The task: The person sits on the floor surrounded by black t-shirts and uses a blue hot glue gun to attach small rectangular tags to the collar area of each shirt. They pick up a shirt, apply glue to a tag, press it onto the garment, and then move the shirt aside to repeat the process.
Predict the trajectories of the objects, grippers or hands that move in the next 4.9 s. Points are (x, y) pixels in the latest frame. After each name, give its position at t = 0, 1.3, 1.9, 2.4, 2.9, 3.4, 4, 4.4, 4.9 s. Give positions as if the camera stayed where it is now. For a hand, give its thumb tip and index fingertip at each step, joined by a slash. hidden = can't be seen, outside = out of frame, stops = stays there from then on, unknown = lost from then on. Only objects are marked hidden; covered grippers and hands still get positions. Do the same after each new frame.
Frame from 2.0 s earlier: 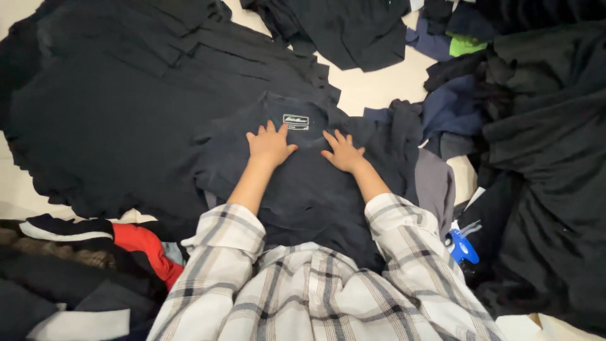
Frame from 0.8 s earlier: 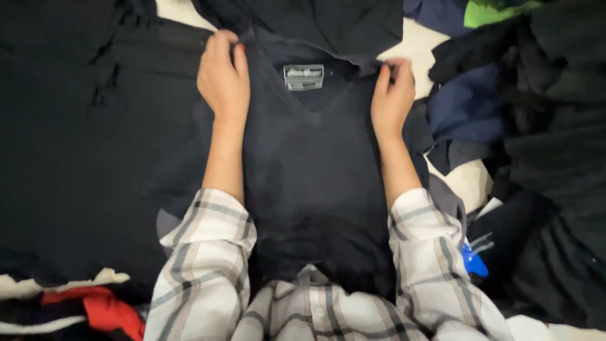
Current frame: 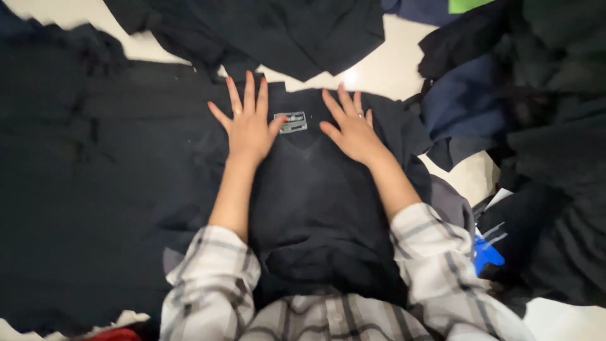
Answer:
blue tagging gun: (486, 253) (518, 260) (542, 276) (534, 262) (536, 269) outside (501, 229) (557, 268) (570, 273)
black-and-white striped tag: hidden hidden (540, 258) (537, 259) (530, 257) (475, 231) (397, 215) (478, 247) (479, 253)
black-and-white striped tag: hidden hidden hidden hidden hidden (446, 210) (394, 190) (486, 211) (480, 231)
left hand: (283, 122)/(263, 84) (505, 290)/(530, 269) (512, 283)/(523, 257) (509, 281)/(518, 255) (507, 279)/(521, 255) (478, 236)/(478, 228) (416, 221)/(415, 198) (488, 252)/(496, 235) (487, 253)/(494, 242)
right hand: (322, 129)/(323, 97) (498, 266)/(516, 267) (518, 280)/(529, 282) (514, 258)/(523, 258) (516, 268)/(517, 269) (561, 294)/(554, 267) (461, 231)/(481, 207) (505, 248)/(522, 253) (541, 266)/(553, 267)

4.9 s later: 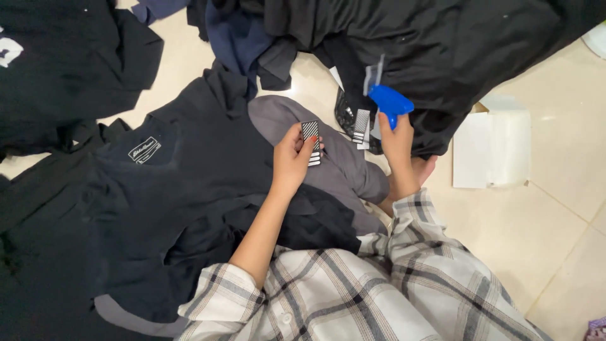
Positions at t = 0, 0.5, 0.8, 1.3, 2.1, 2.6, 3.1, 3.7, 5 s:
dark V-neck t-shirt with white neck label: (194, 191) (194, 191) (194, 191) (194, 191) (194, 191) (194, 191) (187, 211) (184, 211) (195, 210)
blue tagging gun: (391, 103) (343, 130) (345, 129) (336, 139) (174, 155) (163, 161) (133, 155) (145, 148) (141, 143)
black-and-white striped tag: (311, 143) (301, 139) (301, 139) (307, 147) (173, 170) (156, 175) (112, 166) (132, 162) (127, 155)
left hand: (313, 138)/(314, 127) (304, 135)/(306, 126) (303, 135)/(305, 129) (308, 139)/(307, 135) (164, 164)/(159, 156) (93, 179)/(83, 172) (88, 163)/(86, 162) (88, 160)/(84, 153) (109, 155)/(106, 148)
right hand: (380, 115)/(390, 109) (339, 143)/(344, 146) (343, 143)/(345, 144) (328, 153)/(336, 141) (171, 171)/(166, 152) (149, 171)/(163, 155) (117, 161)/(123, 156) (137, 143)/(138, 156) (131, 139)/(133, 147)

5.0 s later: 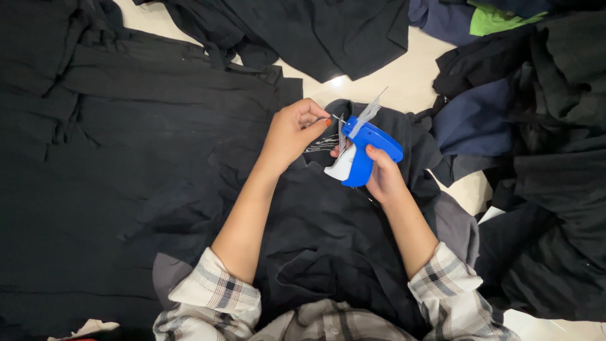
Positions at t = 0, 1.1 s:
black-and-white striped tag: (341, 144) (328, 142)
right hand: (369, 142)/(350, 139) (341, 159)/(348, 135)

